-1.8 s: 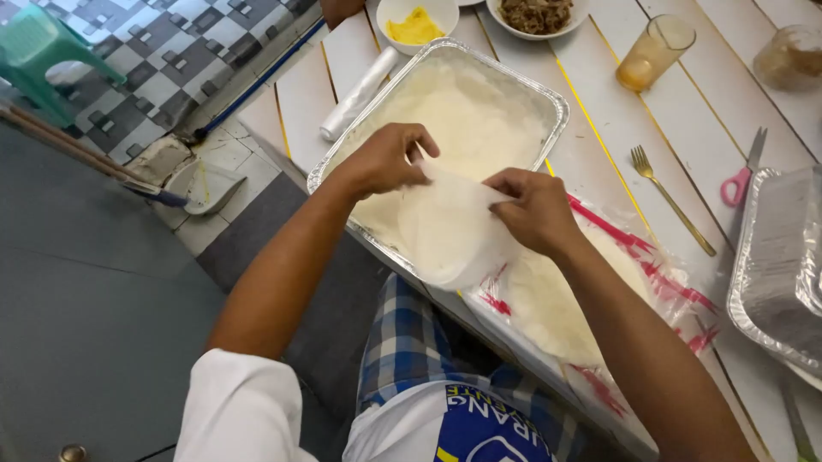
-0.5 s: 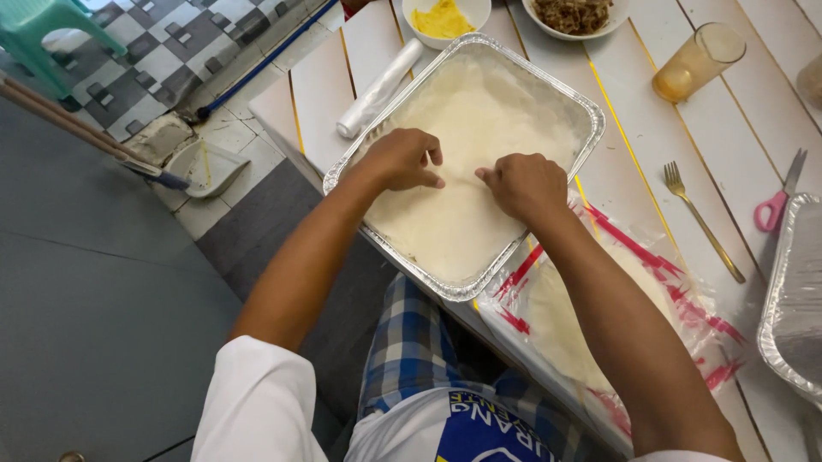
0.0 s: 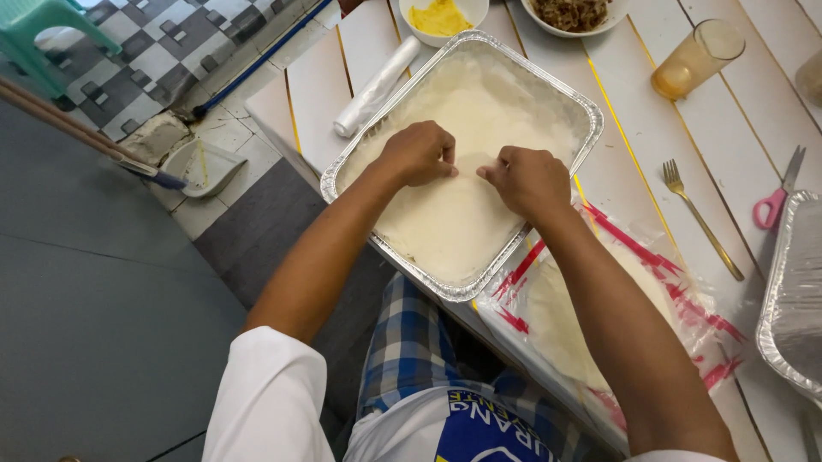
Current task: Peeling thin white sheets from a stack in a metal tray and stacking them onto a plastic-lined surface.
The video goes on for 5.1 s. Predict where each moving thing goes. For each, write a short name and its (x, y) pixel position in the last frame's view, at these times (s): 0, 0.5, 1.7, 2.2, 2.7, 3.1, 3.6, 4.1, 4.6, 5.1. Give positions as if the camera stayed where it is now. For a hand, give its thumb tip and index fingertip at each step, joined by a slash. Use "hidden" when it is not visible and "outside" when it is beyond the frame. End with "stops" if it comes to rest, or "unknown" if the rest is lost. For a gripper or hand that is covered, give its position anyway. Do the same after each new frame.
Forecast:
thin round white wrapper sheet: (453, 222) (452, 222) (476, 233) stops
thin round white wrapper sheet: (584, 316) (584, 316) (584, 316) (584, 316) (584, 316) (584, 316) (584, 316) (599, 312) stops
left hand: (454, 174)/(450, 167) (441, 175)/(433, 171) (480, 189)/(465, 167) (556, 364)/(564, 338) (567, 364)/(563, 345) (546, 381)/(542, 367) (536, 379)/(534, 364) (553, 385)/(548, 372) (555, 359)/(550, 336) (557, 338)/(554, 334)
right hand: (493, 168)/(502, 169) (497, 196)/(499, 164) (580, 260)/(599, 214) (646, 385)/(682, 347) (619, 391)/(636, 370) (600, 378)/(605, 372) (589, 374)/(590, 365) (597, 375)/(596, 373) (611, 376)/(617, 377) (604, 384)/(612, 381)

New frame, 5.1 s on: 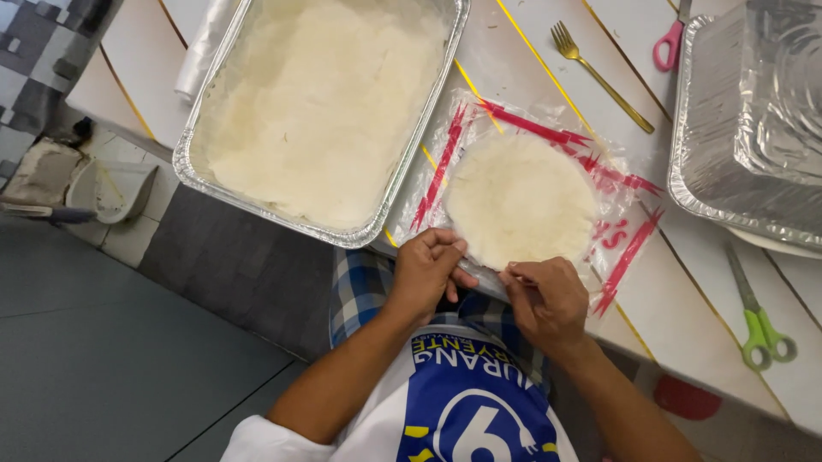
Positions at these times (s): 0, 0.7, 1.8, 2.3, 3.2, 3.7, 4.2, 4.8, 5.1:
left hand: (461, 243)/(462, 240) (470, 243)/(464, 237) (476, 254)/(463, 236) (469, 246)/(455, 226) (467, 242)/(453, 226) (470, 256)/(449, 226) (491, 272)/(487, 256) (497, 270)/(498, 256) (494, 272)/(495, 258)
right hand: (504, 274)/(509, 268) (489, 248)/(494, 235) (497, 252)/(499, 240) (504, 242)/(508, 230) (488, 246)/(490, 239) (500, 244)/(501, 242) (499, 239)/(501, 235) (509, 260)/(519, 255) (520, 250)/(523, 247)

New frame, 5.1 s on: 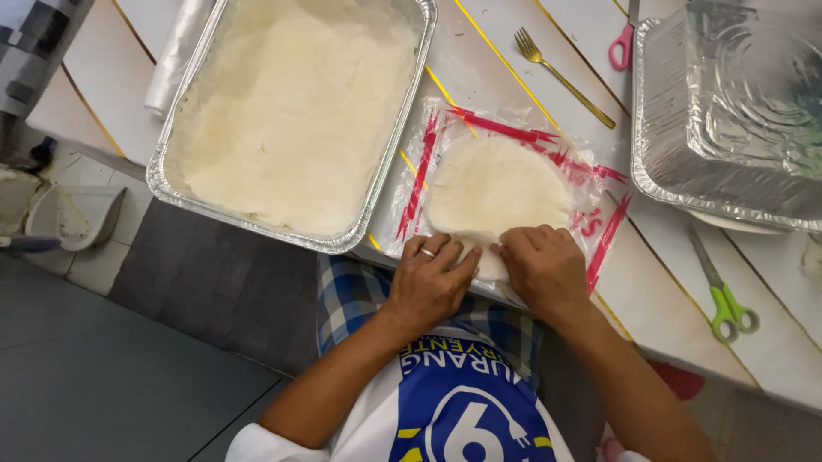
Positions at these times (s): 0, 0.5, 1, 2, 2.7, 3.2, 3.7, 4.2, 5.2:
left hand: (478, 266)/(478, 252) (475, 267)/(478, 251) (474, 267)/(475, 254) (488, 271)/(501, 257) (486, 274)/(497, 255) (484, 277)/(492, 260) (486, 278)/(479, 246) (480, 263)/(474, 240) (472, 252)/(465, 223)
right hand: (501, 243)/(503, 241) (488, 241)/(494, 238) (495, 230)/(507, 237) (519, 245)/(518, 238) (498, 239)/(498, 232) (503, 228)/(510, 229) (481, 227)/(485, 222) (490, 216)/(498, 220) (485, 208)/(493, 211)

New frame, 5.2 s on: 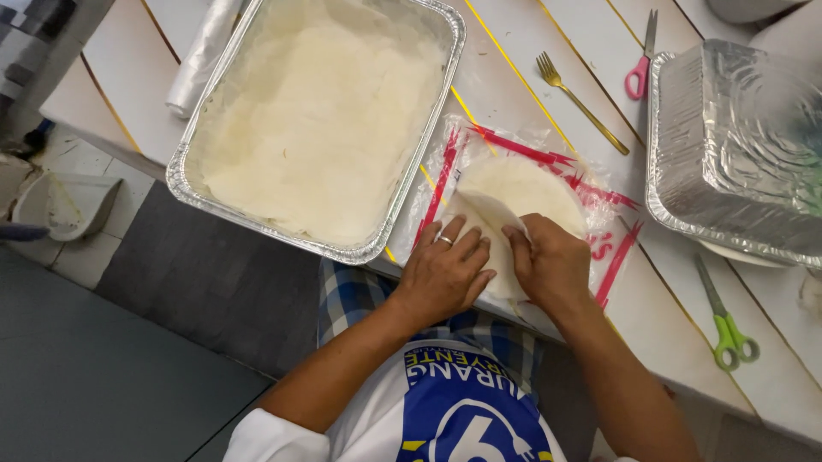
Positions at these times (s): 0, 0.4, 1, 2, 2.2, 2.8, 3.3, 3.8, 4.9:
left hand: (495, 271)/(489, 242) (496, 271)/(490, 242) (494, 265)/(491, 228) (502, 269)/(487, 250) (502, 268)/(495, 237) (498, 269)/(485, 248) (500, 238)/(504, 237) (506, 238)/(515, 226) (519, 244)/(522, 232)
right hand: (509, 228)/(516, 232) (521, 227)/(526, 232) (518, 221)/(521, 228) (535, 263)/(534, 257) (537, 256)/(538, 250) (532, 265)/(539, 250) (546, 267)/(553, 264) (548, 262)/(564, 253) (543, 268)/(557, 252)

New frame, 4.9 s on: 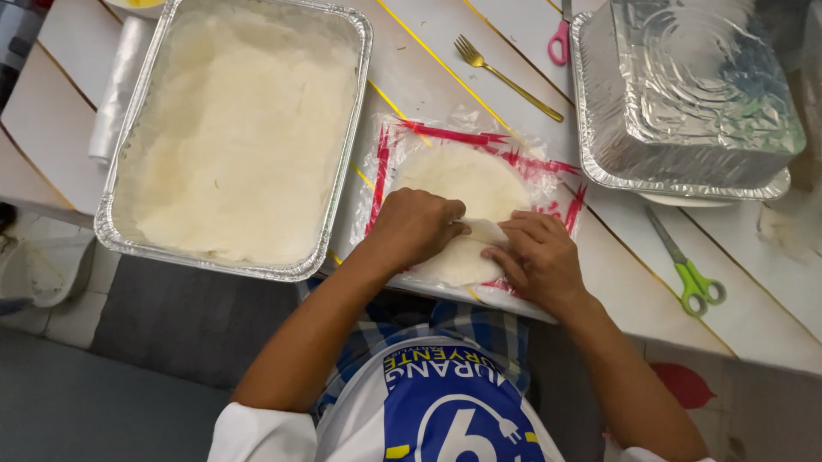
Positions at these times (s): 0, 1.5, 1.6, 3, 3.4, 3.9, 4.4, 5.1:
left hand: (458, 230)/(460, 218) (455, 221)/(463, 204) (459, 217)/(468, 198) (460, 211)/(462, 188) (458, 217)/(466, 198) (456, 210)/(467, 187) (456, 209)/(464, 186) (437, 236)/(450, 220)
right hand: (486, 249)/(498, 231) (482, 234)/(496, 220) (484, 231)/(494, 219) (498, 241)/(505, 213) (497, 225)/(501, 213) (496, 216)/(503, 208) (495, 212)/(504, 206) (486, 231)/(486, 219)

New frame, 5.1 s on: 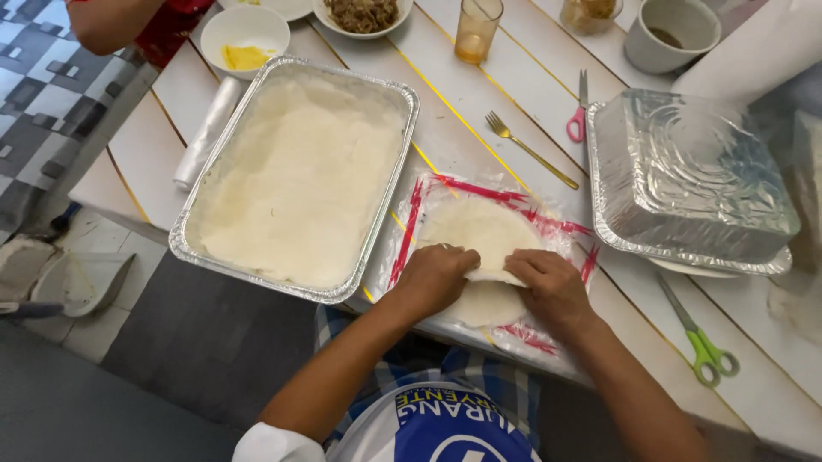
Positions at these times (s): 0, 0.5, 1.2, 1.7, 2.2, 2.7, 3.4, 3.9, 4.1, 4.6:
thin round white wrapper sheet: (480, 239) (487, 235) (499, 232) (502, 235) (477, 237) (474, 227) (482, 226) (473, 224) (476, 223) (480, 223)
left hand: (461, 278)/(475, 265) (477, 257)/(484, 246) (482, 246)/(492, 234) (482, 250)/(492, 233) (484, 300)/(478, 282) (482, 299)/(474, 286) (478, 297)/(474, 283) (474, 288)/(465, 270) stops
right hand: (507, 278)/(507, 267) (505, 268)/(509, 260) (511, 257)/(517, 255) (501, 267)/(508, 246) (494, 262)/(494, 261) (503, 248)/(502, 250) (503, 241)/(512, 246) (502, 242)/(499, 238) (509, 237)/(506, 235) (515, 230)/(514, 229)

